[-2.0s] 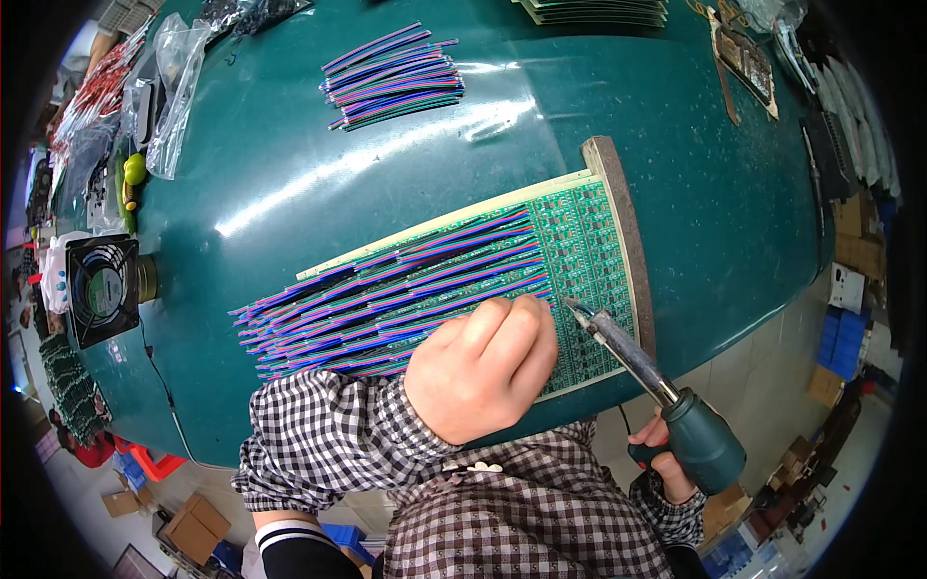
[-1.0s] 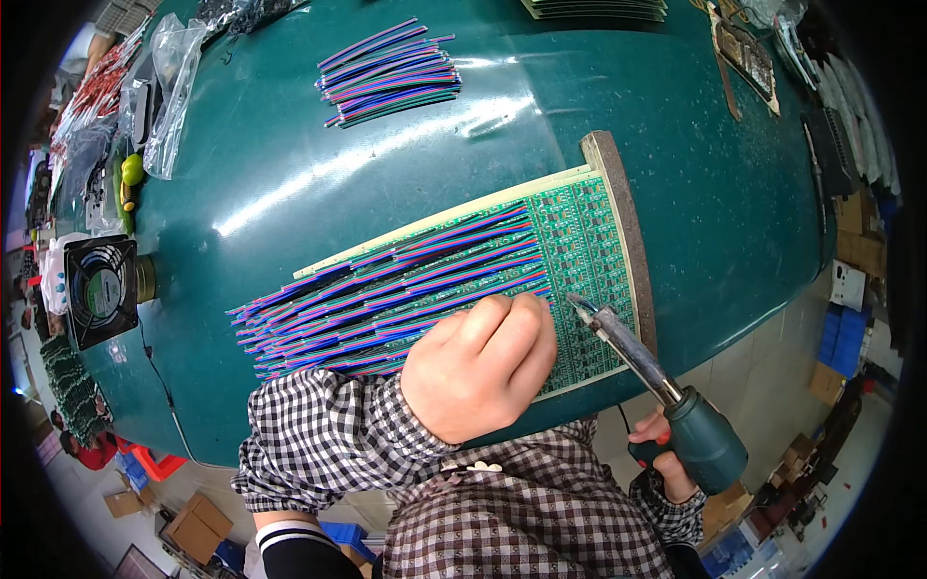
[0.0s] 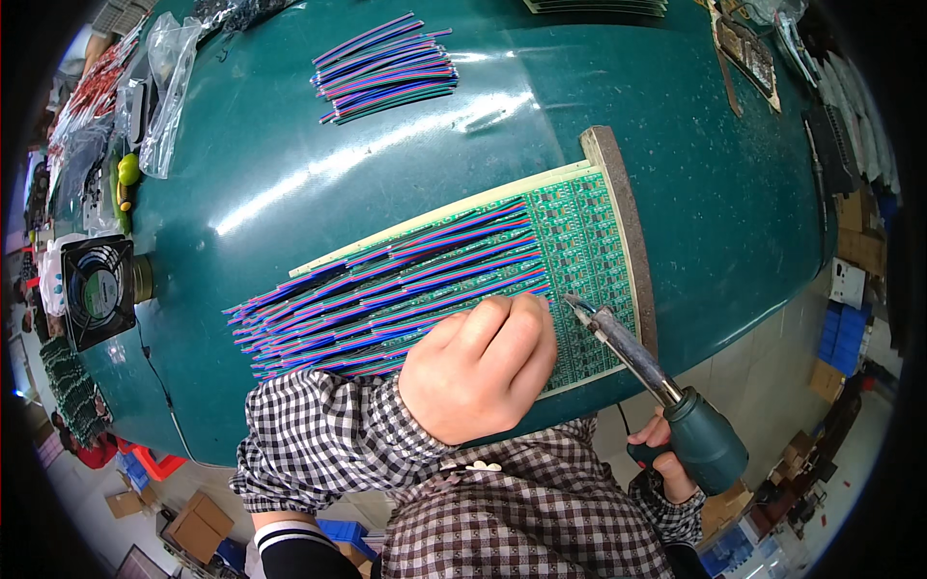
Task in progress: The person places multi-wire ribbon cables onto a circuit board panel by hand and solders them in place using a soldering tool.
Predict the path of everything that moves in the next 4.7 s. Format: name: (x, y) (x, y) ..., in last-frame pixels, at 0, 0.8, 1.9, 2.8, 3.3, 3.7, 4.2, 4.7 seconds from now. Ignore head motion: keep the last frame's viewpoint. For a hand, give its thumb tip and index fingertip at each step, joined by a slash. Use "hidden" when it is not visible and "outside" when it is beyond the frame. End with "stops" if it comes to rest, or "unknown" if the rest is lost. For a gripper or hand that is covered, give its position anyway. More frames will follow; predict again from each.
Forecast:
green soldering gun: (687, 414) (682, 415) (759, 270) (758, 266) (761, 273) (725, 235) (735, 225) (759, 269)
multicolored ribbon cable: hidden hidden hidden (436, 127) (424, 119) (400, 127) (365, 139) (322, 157)
left hand: (518, 339)/(542, 306) (517, 349)/(536, 313) (509, 370)/(543, 321) (422, 126)/(415, 117) (398, 140)/(410, 117) (348, 148)/(342, 133) (343, 112)/(339, 100) (310, 185)/(318, 155)
right hand: (633, 465)/(652, 411) (627, 465)/(650, 409) (775, 292)/(734, 267) (770, 290)/(729, 267) (768, 292)/(725, 267) (727, 235)/(680, 224) (735, 214)/(690, 206) (768, 283)/(731, 259)

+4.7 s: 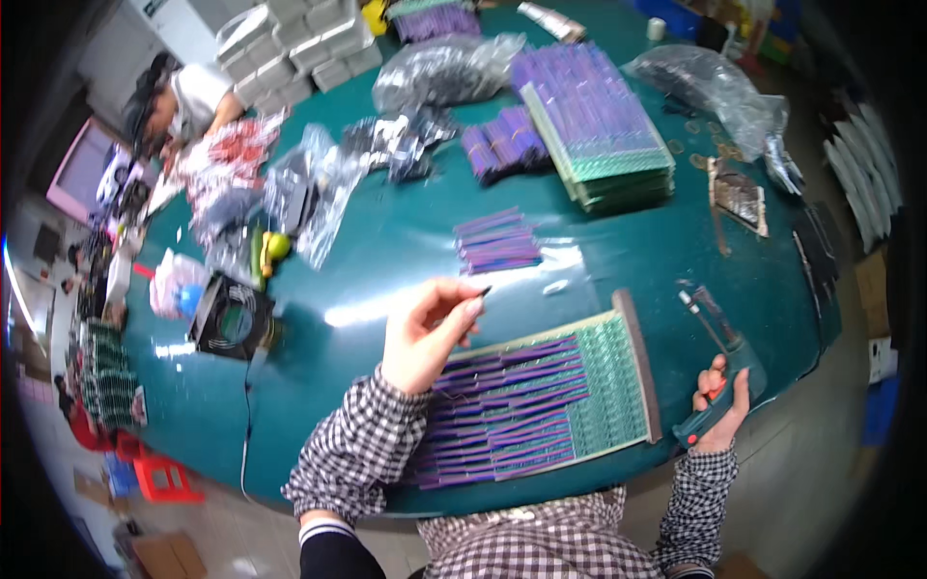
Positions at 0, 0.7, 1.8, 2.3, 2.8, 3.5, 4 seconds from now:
green soldering gun: (739, 358) (758, 380) (734, 444) (688, 463) stops
multicolored ribbon cable: (479, 294) (541, 384) (581, 388) stops
left hand: (473, 307)/(475, 292) (516, 400)/(523, 379) (570, 425)/(586, 397) stops
right hand: (747, 365)/(717, 357) (764, 395)/(730, 380) (730, 477)/(710, 445) (665, 493)/(667, 477) (655, 493)/(659, 482) (662, 494)/(663, 483) (662, 496)/(663, 488)

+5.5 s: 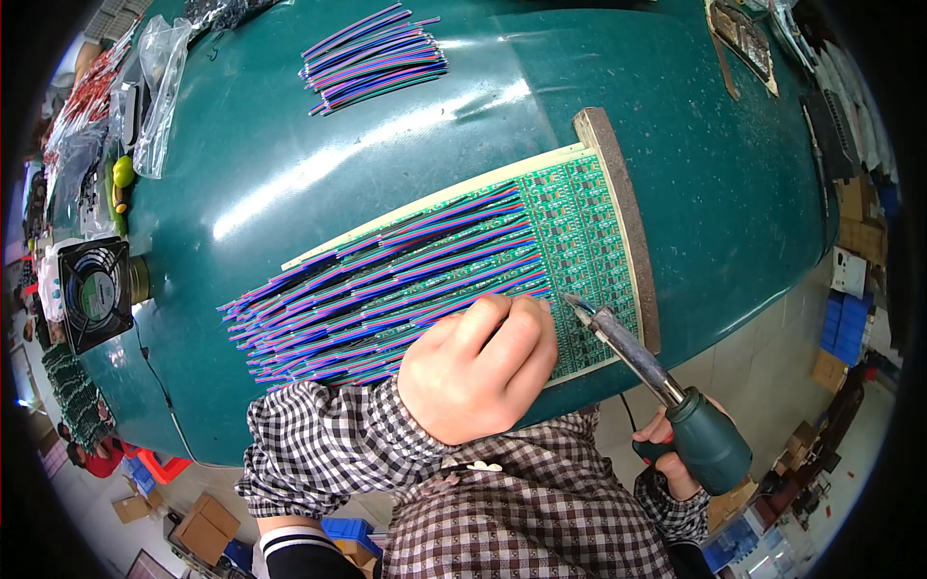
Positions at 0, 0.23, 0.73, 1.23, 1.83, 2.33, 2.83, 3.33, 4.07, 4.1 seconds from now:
green soldering gun: (690, 414) (692, 417) (685, 413) (689, 413) (755, 331) (761, 262) (697, 412) (680, 418) (688, 416) (688, 414)
multicolored ribbon cable: (535, 297) (534, 298) (536, 300) (524, 298) (509, 296) (509, 296) hidden hidden hidden hidden
right hand: (647, 465)/(647, 428) (653, 465)/(647, 428) (644, 467)/(643, 433) (640, 469)/(651, 427) (754, 375)/(706, 329) (776, 299)/(726, 261) (668, 461)/(655, 423) (637, 470)/(640, 430) (643, 465)/(642, 433) (643, 464)/(642, 433)

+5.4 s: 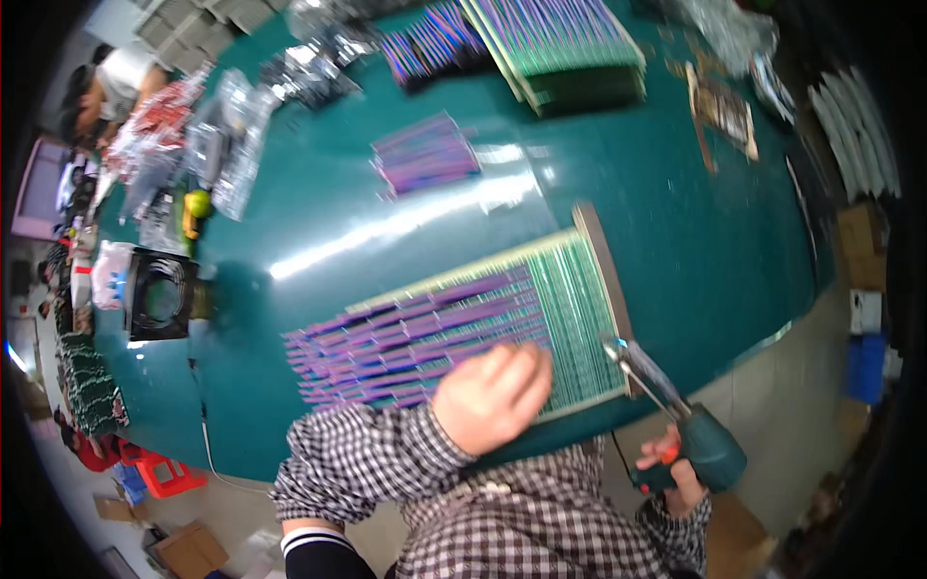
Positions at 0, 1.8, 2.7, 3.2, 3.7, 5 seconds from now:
green soldering gun: (695, 426) (677, 444) (733, 297) (741, 299) (744, 288) (741, 411)
multicolored ribbon cable: hidden hidden hidden hidden (468, 200) (544, 357)
left hand: (523, 390)/(548, 353) (531, 388)/(554, 356) (517, 402)/(547, 363) (435, 216)/(435, 207) (450, 206)/(449, 196) (530, 393)/(551, 358)
right hand: (670, 468)/(664, 429) (642, 481)/(641, 457) (744, 307)/(711, 297) (750, 312)/(716, 301) (755, 306)/(720, 294) (736, 452)/(710, 409)

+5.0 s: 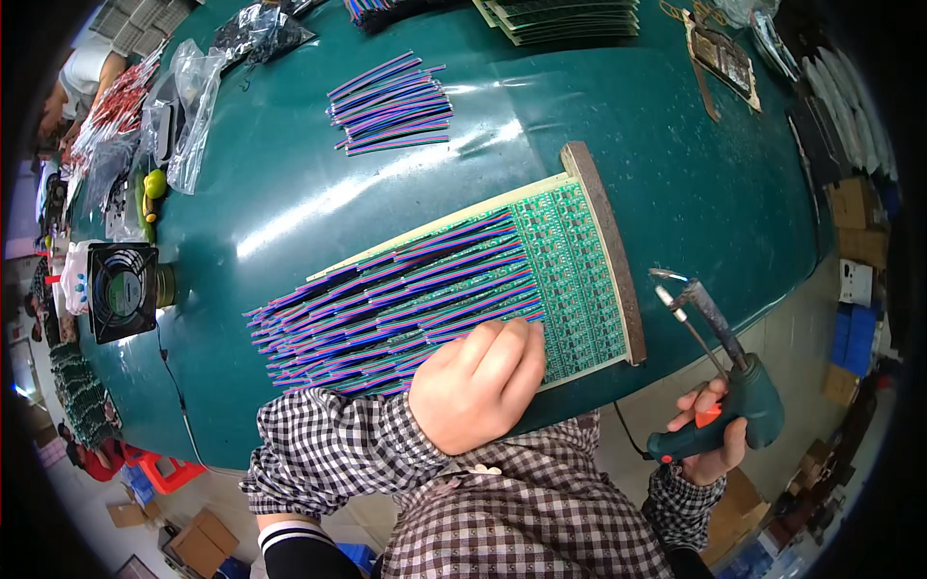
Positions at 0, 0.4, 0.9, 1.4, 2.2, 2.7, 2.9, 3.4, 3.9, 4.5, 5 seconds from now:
green soldering gun: (747, 379) (706, 414) (672, 427) (667, 425) (676, 424) (674, 424) (673, 424) (671, 426) (681, 426) (673, 427) (680, 430)
right hand: (743, 425)/(714, 375) (678, 467)/(676, 406) (628, 471)/(641, 435) (620, 473)/(643, 423) (638, 469)/(641, 444) (633, 470)/(639, 445) (631, 471)/(639, 444) (626, 476)/(637, 444) (635, 476)/(649, 435) (631, 477)/(636, 446) (631, 478)/(638, 446)

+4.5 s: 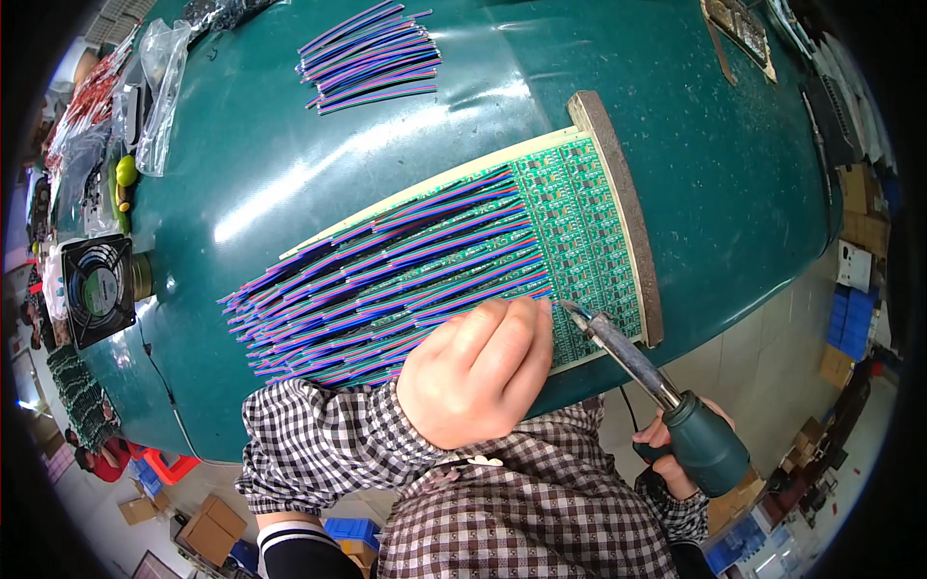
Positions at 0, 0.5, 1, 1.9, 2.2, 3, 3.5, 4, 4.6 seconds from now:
green soldering gun: (687, 415) (693, 419) (690, 418) (682, 419) (692, 416) (732, 155) (723, 124) (716, 116) hidden
left hand: (514, 347)/(542, 301) (521, 341)/(537, 307) (516, 349)/(543, 305) (521, 343)/(536, 307) (521, 345)/(537, 312) (415, 101)/(415, 85) (425, 95)/(431, 92) (425, 84)/(430, 83) (425, 68)/(427, 51)
right hand: (642, 470)/(646, 433) (641, 470)/(648, 433) (644, 469)/(647, 435) (639, 469)/(643, 432) (647, 467)/(649, 430) (779, 236)/(737, 213) (776, 221)/(737, 210) (771, 216)/(733, 208) (758, 201)/(723, 195)

